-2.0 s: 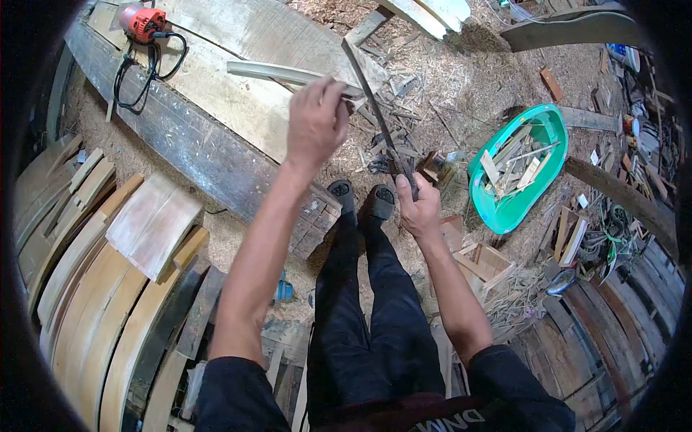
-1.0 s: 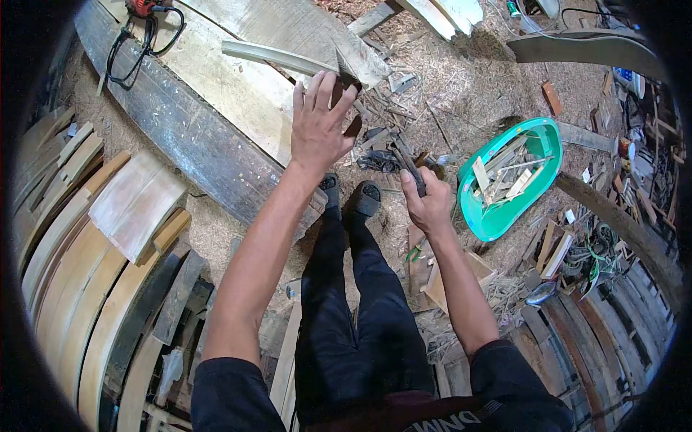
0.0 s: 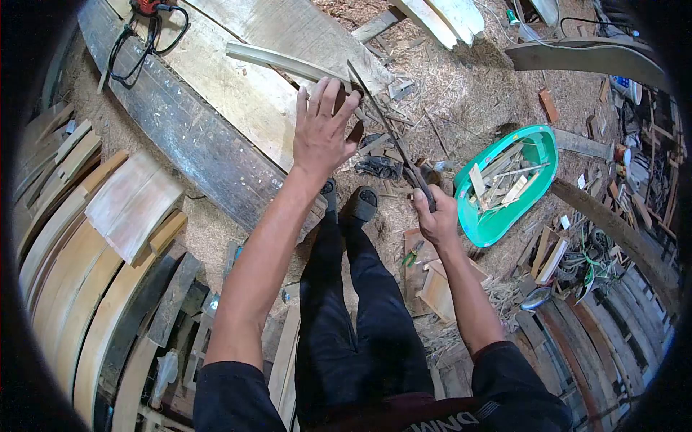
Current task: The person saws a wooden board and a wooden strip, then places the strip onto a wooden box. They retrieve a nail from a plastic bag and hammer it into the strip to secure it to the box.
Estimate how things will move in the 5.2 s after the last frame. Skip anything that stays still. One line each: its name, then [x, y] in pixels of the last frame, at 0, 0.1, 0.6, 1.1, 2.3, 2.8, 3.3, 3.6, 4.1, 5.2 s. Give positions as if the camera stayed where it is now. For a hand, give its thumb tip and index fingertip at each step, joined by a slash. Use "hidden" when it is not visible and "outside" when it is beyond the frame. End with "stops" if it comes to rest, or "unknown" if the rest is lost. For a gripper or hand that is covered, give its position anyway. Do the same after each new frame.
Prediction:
hand saw with dark handle: [395, 136] [392, 132] [394, 136] [390, 135] [386, 129] [380, 122] [375, 123] [377, 127] [372, 118] [424, 165]
pale wooden strip: [290, 65] [290, 65] [290, 65] [290, 65] [290, 65] [302, 53] stops
left hand: [352, 132]/[358, 94] [352, 131]/[358, 95] [358, 126]/[359, 94] [358, 126]/[358, 94] [359, 122]/[356, 92] [323, 43]/[283, 27] [317, 35]/[275, 21] unknown
right hand: [414, 191]/[419, 198] [412, 189]/[418, 196] [414, 191]/[417, 192] [407, 189]/[415, 196] [404, 181]/[412, 196] [395, 178]/[402, 193] [383, 177]/[383, 190] [380, 183]/[381, 194] [377, 180]/[379, 187] [422, 230]/[420, 236]

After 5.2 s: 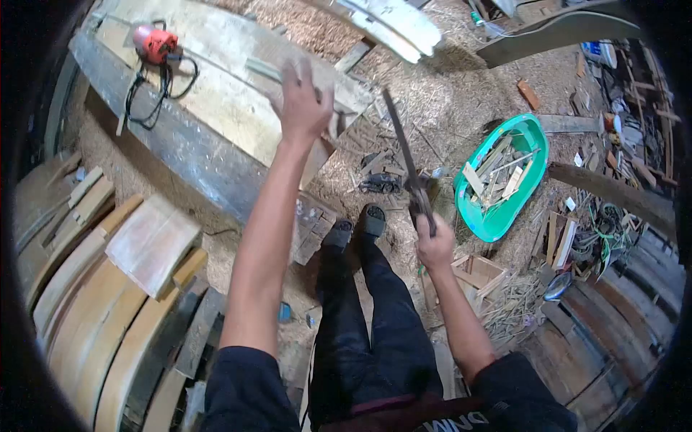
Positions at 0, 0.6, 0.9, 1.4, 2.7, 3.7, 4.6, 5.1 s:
hand saw with dark handle: [410, 163] [541, 278] [570, 383] [521, 403] [490, 328] [484, 325] [511, 294] [508, 288]
pale wooden strip: [299, 86] [474, 224] [509, 417] [506, 411] [494, 299] stops
left hand: [324, 87]/[301, 66] [480, 217]/[486, 194] [568, 380]/[568, 366] [537, 390]/[536, 383] [491, 300]/[494, 296] [482, 306]/[490, 302] stops
right hand: [418, 216]/[419, 225] [480, 329]/[482, 336] [505, 419]/[502, 421] [487, 419]/[486, 421] [476, 336]/[475, 338] [468, 336]/[466, 337] [495, 300]/[497, 302] [493, 290]/[492, 293]

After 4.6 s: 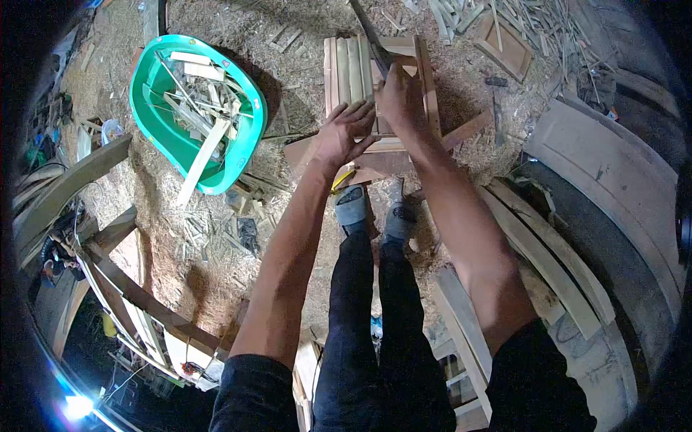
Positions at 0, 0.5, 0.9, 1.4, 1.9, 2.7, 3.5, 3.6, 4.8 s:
hand saw with dark handle: [369, 32] [370, 29] outside hidden hidden outside [174, 343] [175, 340] [182, 332]
pale wooden strip: [365, 80] [366, 82] [365, 69] hidden outside outside [180, 359] stops
left hand: [376, 138]/[374, 113] [372, 141]/[372, 122] [327, 130]/[332, 120] outside outside outside [182, 355]/[185, 357] [177, 355]/[178, 359] [182, 345]/[176, 348]
right hand: [382, 81]/[391, 72] [367, 78]/[386, 68] [366, 62]/[386, 60] unknown

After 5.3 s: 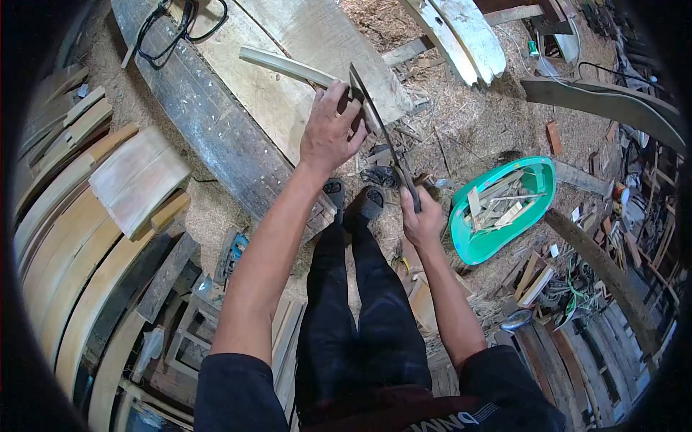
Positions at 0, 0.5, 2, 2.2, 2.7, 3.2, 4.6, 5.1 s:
hand saw with dark handle: [387, 138] [393, 138] [396, 120] [391, 147] [395, 117] [396, 133] [395, 126] [397, 124]
pale wooden strip: [304, 71] [334, 56] [356, 41] [355, 39] [356, 40] hidden [356, 42] [358, 42]
left hand: [360, 124]/[358, 99] [358, 54]/[324, 31] [367, 28]/[337, 3] stops
right hand: [402, 193]/[407, 202] [398, 195]/[402, 201] [388, 177]/[386, 185] [382, 187]/[382, 194] [386, 176]/[385, 184] stops

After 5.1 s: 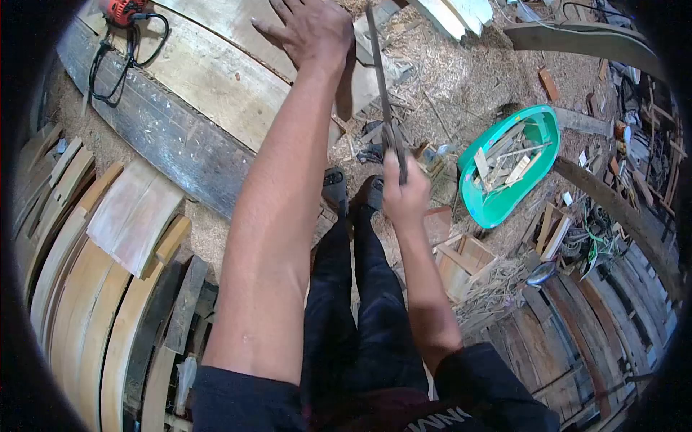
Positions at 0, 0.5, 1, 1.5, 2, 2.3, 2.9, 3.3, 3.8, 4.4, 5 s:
hand saw with dark handle: [385, 97] [385, 108] [379, 72] [388, 105] [385, 89] [386, 98] [380, 73] [387, 101] [382, 89] [388, 77] [384, 60]
pale wooden strip: [319, 16] [319, 16] [318, 15] [317, 15] [317, 14] [318, 15] [317, 16] [319, 14] [319, 15] [311, 8] [309, 2]
left hand: outside [320, 0]/outside outside outside outside outside [320, 0]/outside outside outside outside outside
right hand: [386, 162]/[388, 174] [386, 163]/[388, 169] [385, 153]/[386, 164] [390, 164]/[391, 174] [386, 153]/[388, 161] [391, 166]/[392, 171] [389, 151]/[387, 155] [389, 159]/[388, 163] [387, 157]/[387, 168] [400, 139]/[399, 152] [401, 121]/[401, 142]

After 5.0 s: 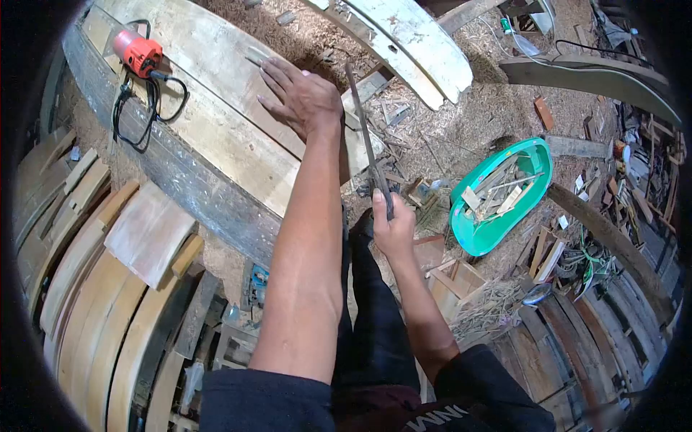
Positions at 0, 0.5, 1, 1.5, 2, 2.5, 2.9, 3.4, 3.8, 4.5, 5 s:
hand saw with dark handle: [368, 141] [376, 162] [390, 177] [380, 181] [378, 173] [371, 151] [378, 175] [369, 149] [366, 147] [368, 164] [376, 175]
right hand: [378, 196]/[379, 209] [388, 214]/[392, 224] [411, 227]/[402, 250] [386, 236]/[387, 242] [384, 226]/[384, 226] [379, 216]/[381, 221] [383, 222]/[383, 224] [376, 210]/[377, 217] [372, 198]/[372, 208] [373, 220]/[375, 221] [382, 227]/[383, 233]

